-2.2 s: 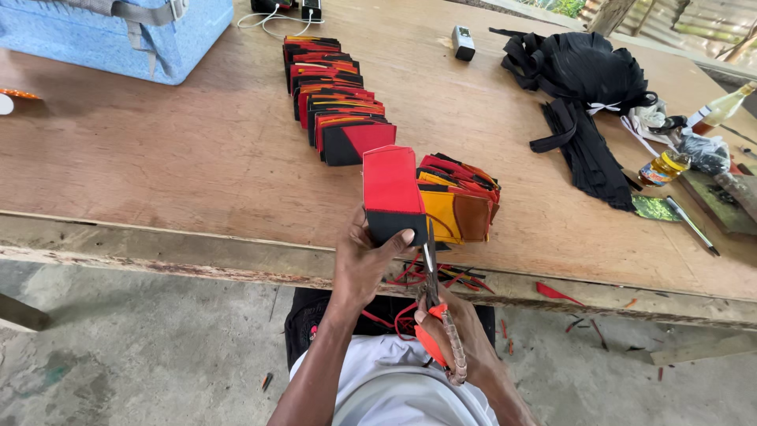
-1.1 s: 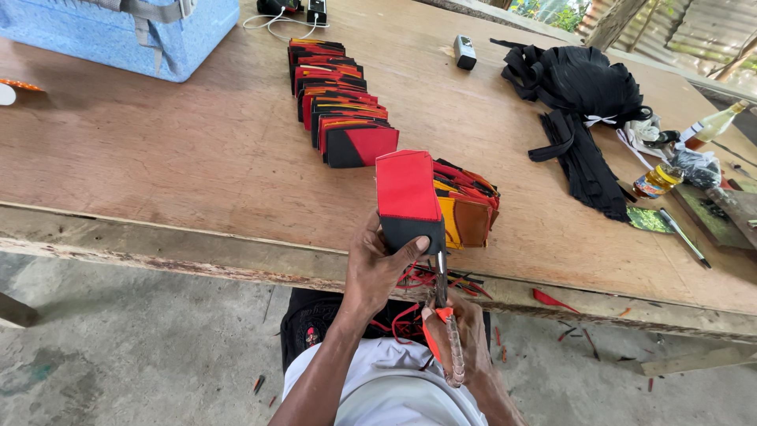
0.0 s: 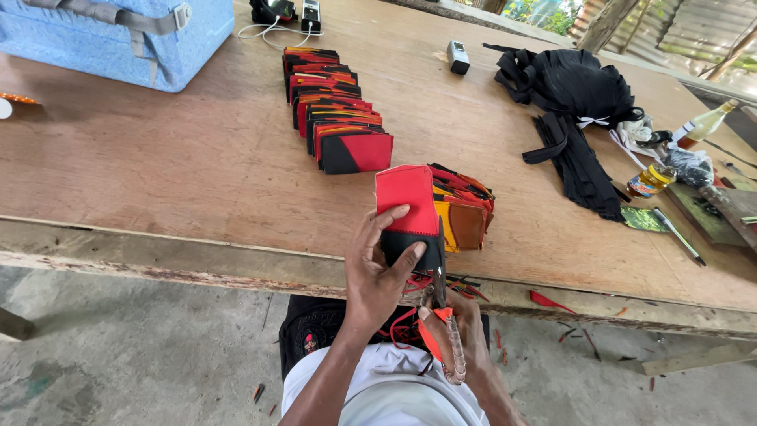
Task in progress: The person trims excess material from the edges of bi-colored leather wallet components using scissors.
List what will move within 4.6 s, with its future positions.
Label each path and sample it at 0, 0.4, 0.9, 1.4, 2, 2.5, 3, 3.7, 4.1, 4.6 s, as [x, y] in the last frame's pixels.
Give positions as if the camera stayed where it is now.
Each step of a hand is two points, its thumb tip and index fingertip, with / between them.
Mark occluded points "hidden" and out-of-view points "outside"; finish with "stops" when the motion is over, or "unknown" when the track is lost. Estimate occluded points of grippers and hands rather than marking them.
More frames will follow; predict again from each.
orange-handled scissors: [442, 298] [445, 297] [444, 303] [447, 296] [447, 298] [447, 295] [449, 295] [455, 287] [452, 300] [435, 311]
red and black leather wallet piece: [409, 218] [413, 221] [409, 229] [414, 240] [415, 244] [413, 252] [418, 257] [425, 267] [400, 276] [385, 267]
left hand: [423, 247]/[408, 208] [427, 251]/[411, 210] [429, 248]/[416, 214] [429, 252]/[420, 216] [432, 256]/[419, 216] [430, 256]/[423, 221] [436, 261]/[428, 225] [440, 272]/[436, 238] [406, 267]/[404, 209] [411, 254]/[413, 254]
right hand: [422, 311]/[432, 318] [425, 307]/[435, 313] [430, 316]/[435, 325] [423, 305]/[433, 309] [429, 308]/[436, 315] [421, 305]/[430, 306] [426, 304]/[435, 309] [429, 295]/[435, 294] [436, 318]/[445, 325] [419, 334]/[431, 329]

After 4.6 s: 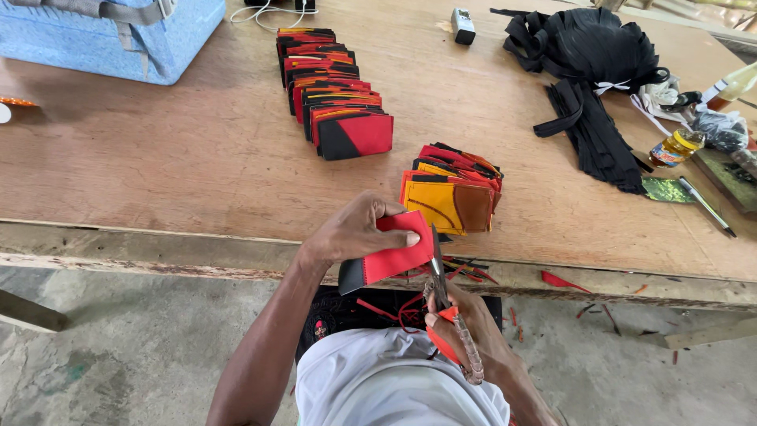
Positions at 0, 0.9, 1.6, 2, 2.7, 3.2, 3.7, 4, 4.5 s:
orange-handled scissors: [442, 296] [449, 292] [447, 293] [447, 289] [440, 300] [465, 296] [469, 289] [480, 288] [508, 286]
red and black leather wallet piece: [388, 253] [391, 249] [390, 253] [394, 258] [392, 272] [372, 138] [353, 132] stops
yellow and brown leather wallet piece: [447, 207] [447, 207] [447, 207] [447, 207] [447, 207] [447, 207] [447, 207] [447, 207] [464, 214]
left hand: [415, 239]/[417, 239] [423, 238]/[429, 231] [423, 237]/[427, 235] [429, 237]/[423, 240] [423, 257]/[422, 258] [392, 133]/[398, 116] [352, 146]/[380, 104] [372, 152]/[391, 93] [434, 220]/[434, 191]
right hand: [426, 320]/[439, 314] [434, 312]/[447, 311] [433, 307]/[442, 318] [429, 303]/[439, 308] [425, 311]/[435, 325] [450, 312]/[462, 328] [454, 303]/[468, 322] [464, 300]/[474, 318] [488, 293]/[486, 305]

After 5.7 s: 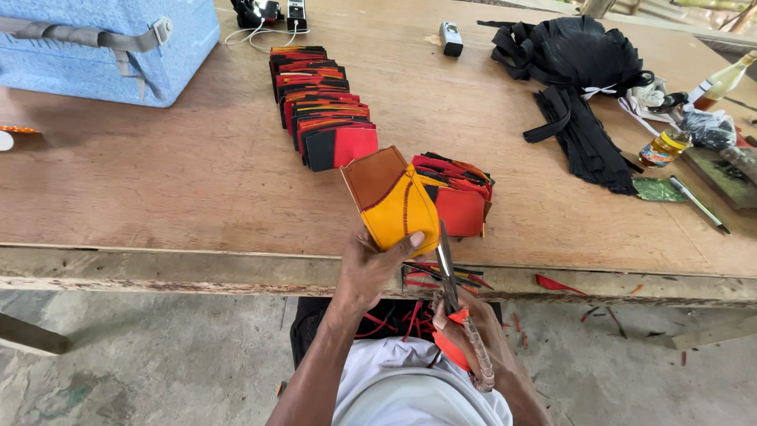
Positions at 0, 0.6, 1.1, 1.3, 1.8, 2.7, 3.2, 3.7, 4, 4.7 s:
yellow and brown leather wallet piece: [393, 202] [394, 199] [395, 207] [394, 205] [402, 201] [412, 201] [413, 203] [409, 211] [419, 220] [421, 222]
left hand: [418, 236]/[420, 219] [419, 233]/[423, 218] [423, 235]/[426, 215] [425, 234]/[429, 218] [430, 232]/[422, 208] [436, 235]/[427, 208] [436, 237]/[427, 209] [430, 224]/[412, 193] [436, 234]/[422, 201] [439, 235]/[422, 199]
right hand: [436, 318]/[448, 317] [446, 312]/[431, 323] [429, 316]/[444, 320] [431, 315]/[450, 319] [430, 313]/[440, 311] [434, 306]/[444, 309] [437, 303]/[448, 317] [429, 315]/[440, 325] [433, 305]/[441, 304] [437, 304]/[443, 314]

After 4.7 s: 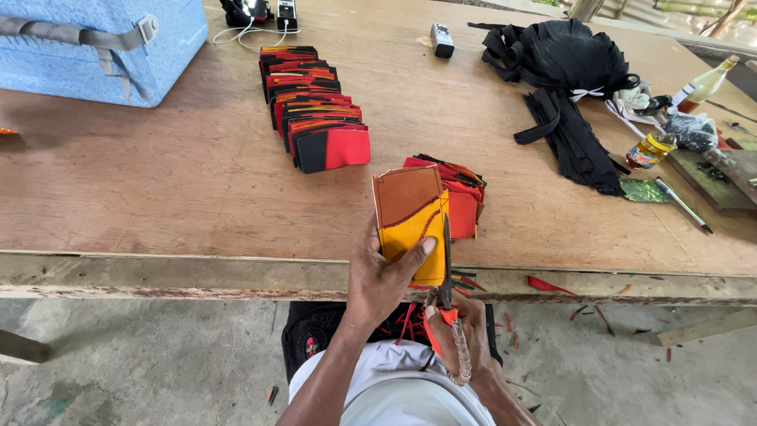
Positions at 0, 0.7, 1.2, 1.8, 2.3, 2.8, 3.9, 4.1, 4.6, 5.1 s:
orange-handled scissors: [447, 298] [448, 290] [450, 291] [444, 301] [450, 292] [446, 303] [432, 303] [424, 299] [428, 292] [429, 292]
yellow and brown leather wallet piece: [412, 226] [415, 236] [416, 240] [412, 260] [417, 271] [413, 282] [357, 223] [359, 226] [361, 230] [363, 232]
left hand: [430, 240]/[413, 203] [435, 239]/[395, 180] [437, 246]/[395, 183] [424, 232]/[430, 224] [431, 243]/[436, 240] [428, 248]/[433, 245] [389, 235]/[378, 215] [401, 241]/[388, 219] [407, 237]/[394, 222] [409, 238]/[398, 222]
right hand: [429, 309]/[435, 318] [421, 295]/[425, 297] [430, 303]/[428, 304] [421, 314]/[418, 306] [425, 301]/[431, 297] [423, 310]/[418, 313] [415, 321]/[422, 321] [408, 320]/[415, 313] [409, 307]/[420, 306] [413, 305]/[424, 314]

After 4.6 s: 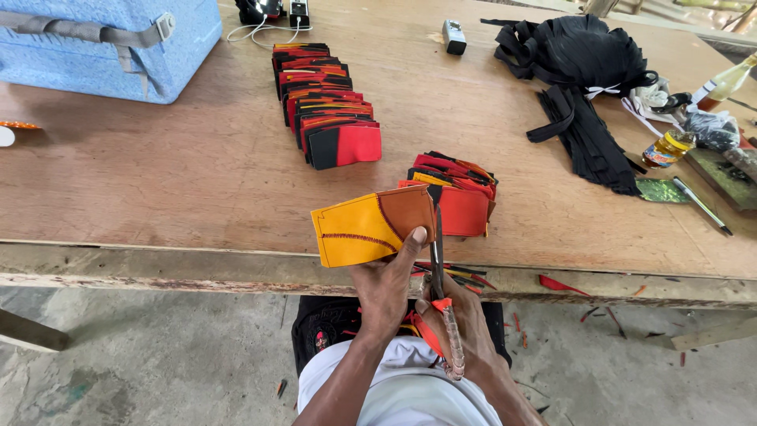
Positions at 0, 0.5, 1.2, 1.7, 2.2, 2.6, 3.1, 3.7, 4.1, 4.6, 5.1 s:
orange-handled scissors: [439, 289] [440, 289] [446, 283] [448, 278] [532, 197] [517, 197] [564, 253] [528, 288] [490, 304] [437, 307] [436, 301]
yellow and brown leather wallet piece: [374, 226] [375, 228] [385, 231] [386, 230] [370, 210] [381, 213] [379, 222] [375, 228] [375, 211] [390, 211] [391, 207]
left hand: [420, 233]/[406, 218] [422, 234]/[410, 219] [430, 240]/[422, 226] [428, 243]/[413, 223] [393, 217]/[388, 209] [404, 222]/[395, 223] [400, 229]/[392, 217] [408, 247]/[401, 225] [401, 241]/[396, 225] [416, 246]/[406, 218] [420, 246]/[409, 217]
right hand: [421, 303]/[431, 303] [424, 302]/[435, 311] [428, 293]/[435, 302] [432, 291]/[444, 306] [509, 201]/[528, 213] [511, 212]/[521, 213] [554, 255]/[530, 259] [499, 291]/[509, 294] [458, 311]/[464, 314] [422, 327]/[432, 317] [416, 313]/[431, 315]

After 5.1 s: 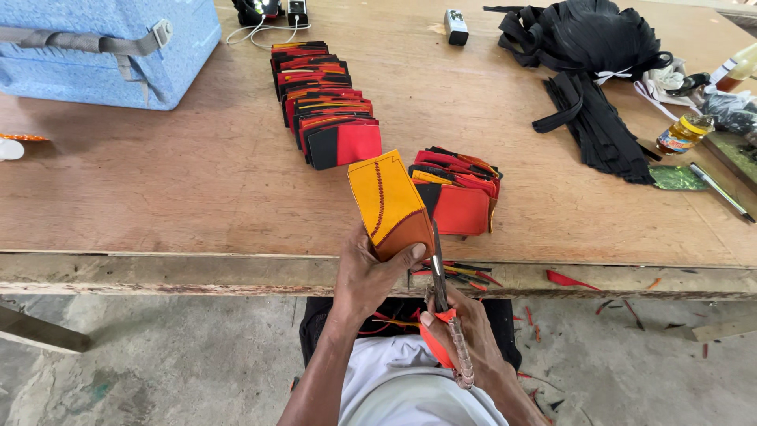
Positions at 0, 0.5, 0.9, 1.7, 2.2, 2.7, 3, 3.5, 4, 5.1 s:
orange-handled scissors: [441, 301] [441, 300] [442, 302] [438, 301] [441, 292] [439, 295] [444, 284] [448, 293] [445, 285] [445, 287]
yellow and brown leather wallet piece: [392, 207] [393, 205] [394, 206] [394, 211] [395, 210] [394, 213] [402, 222] [405, 236] [406, 237] [408, 255]
left hand: [422, 246]/[410, 217] [423, 245]/[412, 214] [425, 248]/[414, 216] [410, 227]/[402, 204] [412, 231]/[402, 203] [407, 223]/[399, 198] [413, 229]/[407, 206] [416, 242]/[409, 212] [421, 232]/[416, 213] [421, 233]/[424, 220]
right hand: [421, 314]/[436, 315] [423, 314]/[437, 315] [427, 316]/[437, 320] [421, 315]/[433, 322] [422, 306]/[438, 311] [423, 307]/[435, 319] [422, 294]/[436, 300] [427, 305]/[435, 311] [423, 296]/[432, 301] [424, 301]/[429, 296]

